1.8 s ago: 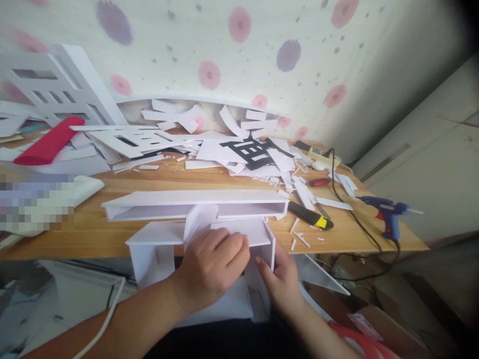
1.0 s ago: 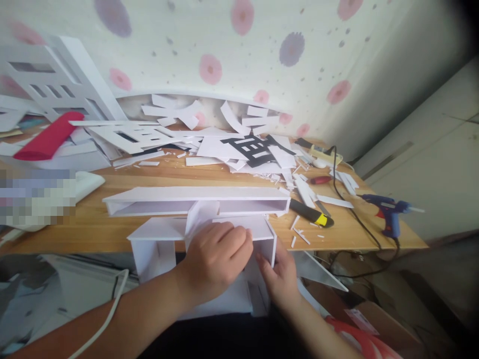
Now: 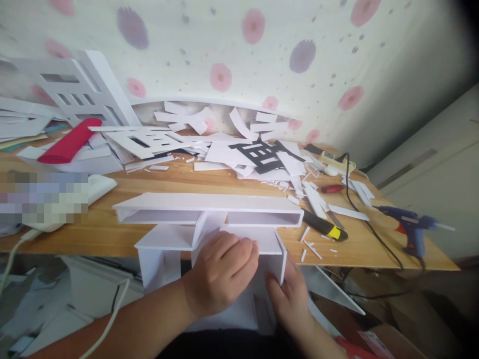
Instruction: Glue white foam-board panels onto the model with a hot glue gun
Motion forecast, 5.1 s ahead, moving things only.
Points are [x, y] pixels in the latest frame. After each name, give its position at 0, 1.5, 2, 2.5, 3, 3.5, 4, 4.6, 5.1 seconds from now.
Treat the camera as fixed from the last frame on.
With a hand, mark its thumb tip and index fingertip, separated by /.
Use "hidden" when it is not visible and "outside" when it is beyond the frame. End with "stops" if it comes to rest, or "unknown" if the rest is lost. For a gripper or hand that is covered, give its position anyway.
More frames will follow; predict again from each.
right hand: [272, 272]/[263, 249] [272, 277]/[289, 252] [251, 253]/[242, 251] [275, 260]/[279, 237] [265, 259]/[277, 236] [264, 259]/[276, 235] [274, 267]/[283, 238] [274, 267]/[282, 244] [272, 264]/[278, 242]

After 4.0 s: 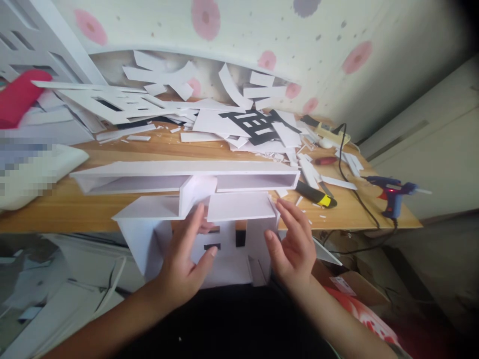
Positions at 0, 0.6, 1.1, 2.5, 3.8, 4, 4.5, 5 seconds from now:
left hand: [210, 245]/[198, 209] [214, 250]/[207, 212] [213, 249]/[207, 210] [217, 251]/[208, 210] [219, 252]/[206, 215] [220, 253]/[206, 214] [221, 252]/[205, 213] [203, 255]/[198, 222]
right hand: [269, 232]/[279, 205] [269, 233]/[279, 209] [266, 230]/[274, 209] [263, 211]/[261, 193] [252, 210]/[266, 188] [252, 211]/[265, 189] [254, 215]/[266, 187] [389, 193]/[411, 196]

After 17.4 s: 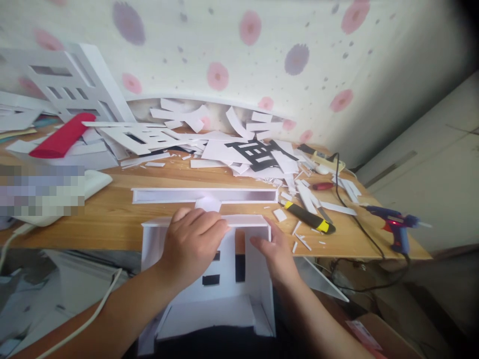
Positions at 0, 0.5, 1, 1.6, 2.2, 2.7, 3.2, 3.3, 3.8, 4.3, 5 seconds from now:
white foam-board character model: [208, 262] [209, 261] [208, 260] [208, 259] [208, 259] stops
left hand: [225, 224]/[228, 229] [220, 221]/[234, 221] stops
right hand: [252, 237]/[250, 221] [253, 237]/[250, 220] [252, 233]/[249, 219] [249, 235]/[249, 221] [253, 233]/[251, 218] [262, 238]/[261, 224] [260, 239]/[260, 224] [260, 239]/[259, 225] [260, 240]/[260, 223] stops

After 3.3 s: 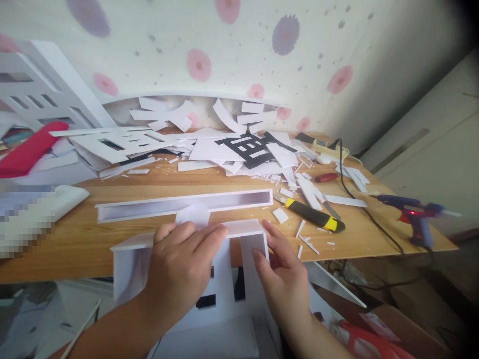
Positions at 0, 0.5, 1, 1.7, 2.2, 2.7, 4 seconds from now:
white foam-board character model: [193, 277] [193, 280] [195, 282] [192, 281] [194, 282] [192, 287] [180, 290]
left hand: [209, 234]/[227, 232] [210, 234]/[225, 233] [207, 232]/[225, 232] [209, 233]/[225, 232] [213, 236]/[228, 228] [108, 258]/[85, 231] [83, 273]/[91, 232]
right hand: [257, 251]/[256, 234] [258, 252]/[256, 231] [258, 252]/[258, 232] [259, 252]/[257, 230] [258, 252]/[259, 231] [263, 258]/[268, 227] [277, 279]/[266, 224]

